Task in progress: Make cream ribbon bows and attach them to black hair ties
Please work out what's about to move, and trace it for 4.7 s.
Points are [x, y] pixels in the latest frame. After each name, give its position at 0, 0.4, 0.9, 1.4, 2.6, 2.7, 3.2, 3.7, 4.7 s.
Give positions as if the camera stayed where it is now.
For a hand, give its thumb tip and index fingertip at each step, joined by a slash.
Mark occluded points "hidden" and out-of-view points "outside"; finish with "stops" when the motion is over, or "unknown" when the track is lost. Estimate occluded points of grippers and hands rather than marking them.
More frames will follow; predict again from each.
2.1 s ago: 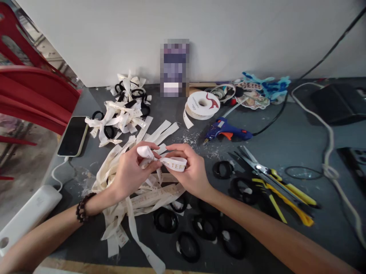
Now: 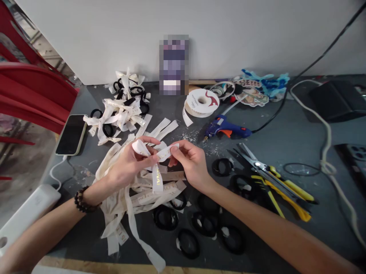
cream ribbon bow: [156, 155] [159, 150] [159, 152] [163, 154] [165, 152] [163, 154] [166, 162] [169, 163] [176, 167]
blue hot glue gun: [225, 126] [225, 126] [225, 126] [225, 126] [225, 126] [225, 126] [225, 126] [225, 126] [232, 120]
left hand: [163, 157]/[158, 144] [161, 151]/[158, 153] [160, 154]/[156, 157] [162, 157]/[156, 155] [164, 161]/[161, 152] [166, 161]/[164, 154] [166, 162]/[164, 163] [163, 165]/[165, 162] [167, 168]/[175, 171]
right hand: [171, 146]/[170, 151] [182, 140]/[176, 137] [173, 149]/[167, 155] [166, 154]/[169, 158] [167, 152]/[170, 157] [163, 156]/[166, 159] [219, 113]/[219, 112] [217, 125]/[215, 131] [226, 132]/[238, 130]

